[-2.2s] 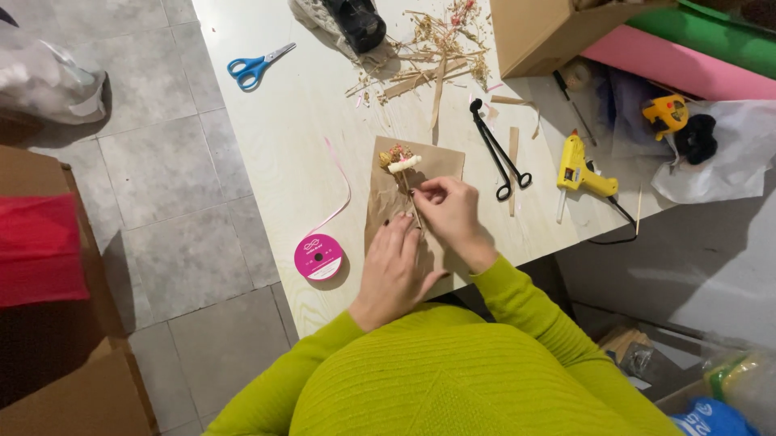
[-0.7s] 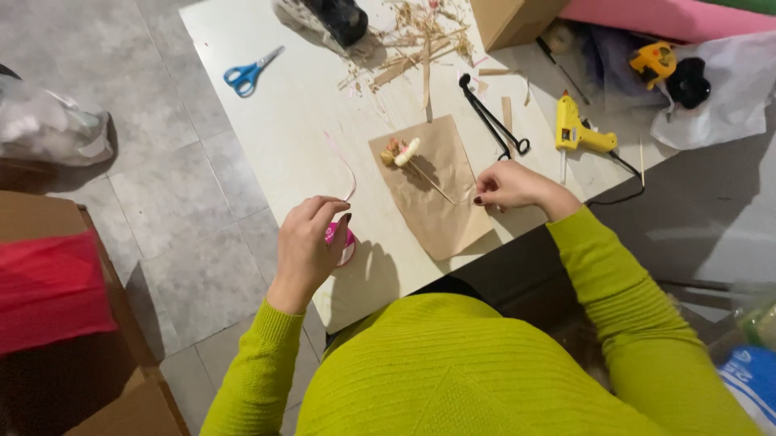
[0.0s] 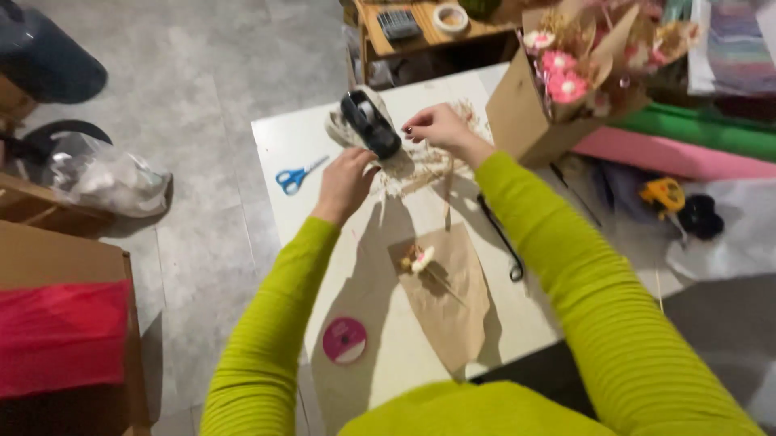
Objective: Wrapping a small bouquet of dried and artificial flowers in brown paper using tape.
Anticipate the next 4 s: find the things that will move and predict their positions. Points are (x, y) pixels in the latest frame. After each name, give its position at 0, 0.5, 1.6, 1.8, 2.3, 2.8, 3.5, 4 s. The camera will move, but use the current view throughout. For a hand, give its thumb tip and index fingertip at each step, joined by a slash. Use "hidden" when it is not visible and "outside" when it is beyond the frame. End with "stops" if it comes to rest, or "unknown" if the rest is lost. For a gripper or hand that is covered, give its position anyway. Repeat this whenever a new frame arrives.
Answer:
brown wrapping paper sheet: (446, 294) (446, 294) (446, 294) (446, 294) (446, 294) (458, 290) (457, 304) (462, 308)
left hand: (377, 171)/(375, 162) (383, 148)/(376, 140) (377, 145)/(391, 131) (376, 154)/(389, 135) (403, 273)/(410, 244) (425, 280)/(431, 229) (424, 282)/(446, 218) (429, 278)/(450, 256)
right hand: (409, 134)/(404, 130) (389, 114)/(390, 116) (433, 140)/(432, 143) (513, 141)/(514, 134) (479, 321)/(523, 275) (520, 317)/(525, 269) (492, 284)/(496, 248) (501, 302)/(515, 259)

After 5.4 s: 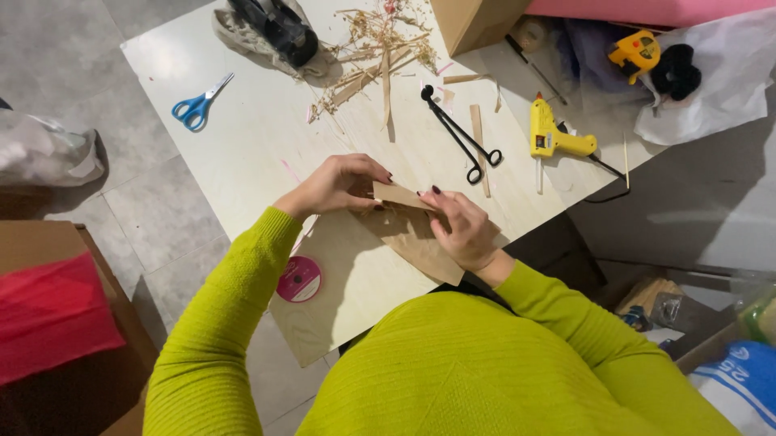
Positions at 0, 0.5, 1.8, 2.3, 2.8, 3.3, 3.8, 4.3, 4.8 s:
brown wrapping paper sheet: (412, 230) (412, 225) (405, 230) (405, 230) (403, 212) (406, 211) (400, 211) stops
left hand: (376, 204)/(385, 180) (370, 208)/(378, 161) (345, 258)/(340, 243) (315, 217)/(315, 208) (412, 244)/(415, 207) (408, 246)/(409, 211) (400, 246)/(395, 212) (374, 186)/(353, 154) (370, 207)/(375, 179)
right hand: (430, 214)/(434, 186) (432, 212)/(422, 192) (439, 206)/(449, 162) (451, 142)/(442, 130) (439, 213)/(437, 210) (430, 222)/(436, 192) (426, 220)/(452, 173) (425, 222)/(447, 191) (423, 224)/(433, 188)

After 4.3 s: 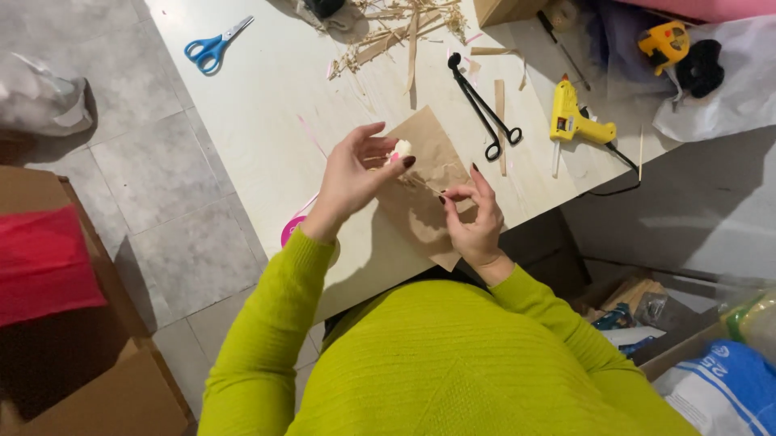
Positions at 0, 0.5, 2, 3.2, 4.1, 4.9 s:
small bouquet of white daisy and dried flowers: (398, 157) (390, 168) (382, 165) (384, 164) (376, 168) (385, 158)
left hand: (401, 155)/(380, 121) (393, 177)/(400, 149) (435, 246)/(429, 194) (435, 245)/(430, 194) (441, 244)/(428, 193) (316, 2)/outside
right hand: (446, 197)/(474, 167) (442, 200)/(458, 163) (452, 194)/(439, 192) (440, 175)/(463, 190) (433, 181)/(460, 175) outside

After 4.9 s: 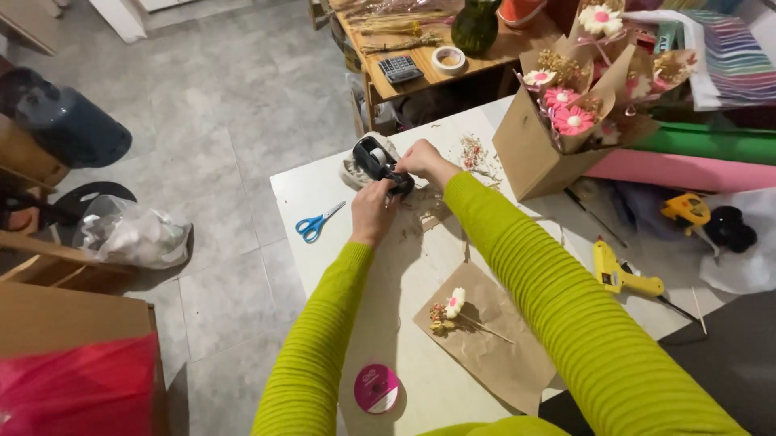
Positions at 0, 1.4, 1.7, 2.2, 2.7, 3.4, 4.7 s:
small bouquet of white daisy and dried flowers: (450, 312) (450, 312) (450, 312) (448, 331) (445, 340) (448, 343) (487, 291)
brown wrapping paper sheet: (489, 335) (489, 335) (489, 335) (488, 371) (485, 372) (495, 363) (489, 329)
left hand: (398, 198)/(393, 186) (390, 219)/(394, 195) (432, 305)/(428, 257) (450, 358)/(445, 290) (454, 357)/(468, 329) (461, 360)/(467, 332) (438, 309)/(441, 295)
right hand: (395, 168)/(400, 169) (509, 218)/(510, 210) (493, 296)/(504, 260) (496, 333)/(499, 304) (503, 370)/(510, 325) (551, 356)/(558, 326) (503, 343)/(491, 294)

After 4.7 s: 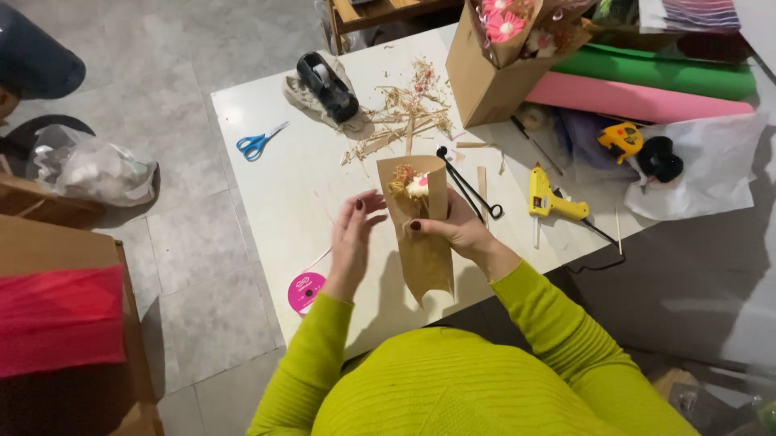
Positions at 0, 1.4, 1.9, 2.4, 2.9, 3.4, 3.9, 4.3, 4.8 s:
small bouquet of white daisy and dried flowers: (412, 187) (383, 193) (380, 190) (375, 187) (358, 181) (355, 183) (374, 180) (393, 189) (392, 189)
brown wrapping paper sheet: (421, 230) (410, 233) (402, 232) (399, 233) (393, 228) (399, 231) (409, 232) (410, 232) (411, 221)
left hand: (364, 202)/(369, 190) (388, 201)/(385, 185) (382, 198)/(381, 182) (375, 190)/(385, 180) (375, 188)/(370, 174) (365, 186)/(370, 167) (387, 200)/(378, 170) (406, 211)/(392, 173) (421, 210)/(387, 175)
right hand: (417, 227)/(413, 187) (431, 230)/(449, 203) (435, 237)/(451, 211) (417, 248)/(417, 226) (424, 252)/(447, 218) (449, 251)/(470, 223) (461, 229)/(471, 189) (421, 234)/(440, 186) (421, 226)/(435, 202)

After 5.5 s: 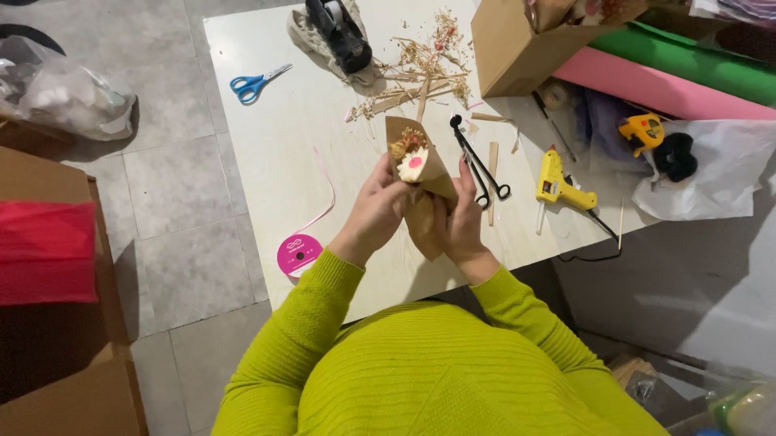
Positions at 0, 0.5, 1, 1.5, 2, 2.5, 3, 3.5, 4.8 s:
small bouquet of white daisy and dried flowers: (410, 157) (424, 151) (378, 145) (386, 156) (395, 174) (380, 159) (397, 171) (398, 174) hidden
brown wrapping paper sheet: (426, 189) (443, 204) (434, 202) (437, 206) (434, 204) (425, 197) (421, 204) (421, 211) (451, 246)
left hand: (414, 190)/(413, 148) (434, 210)/(428, 127) (416, 175)/(403, 131) (418, 196)/(411, 136) (430, 216)/(423, 146) (415, 192)/(402, 139) (419, 210)/(420, 138) (410, 223)/(424, 137) (408, 263)/(427, 258)
right hand: (438, 197)/(459, 171) (434, 207)/(463, 152) (497, 203)/(490, 166) (487, 208)/(543, 170) (477, 189)/(525, 158) (473, 205)/(486, 180) (458, 215)/(465, 191) (457, 218)/(458, 193) (479, 257)/(479, 197)

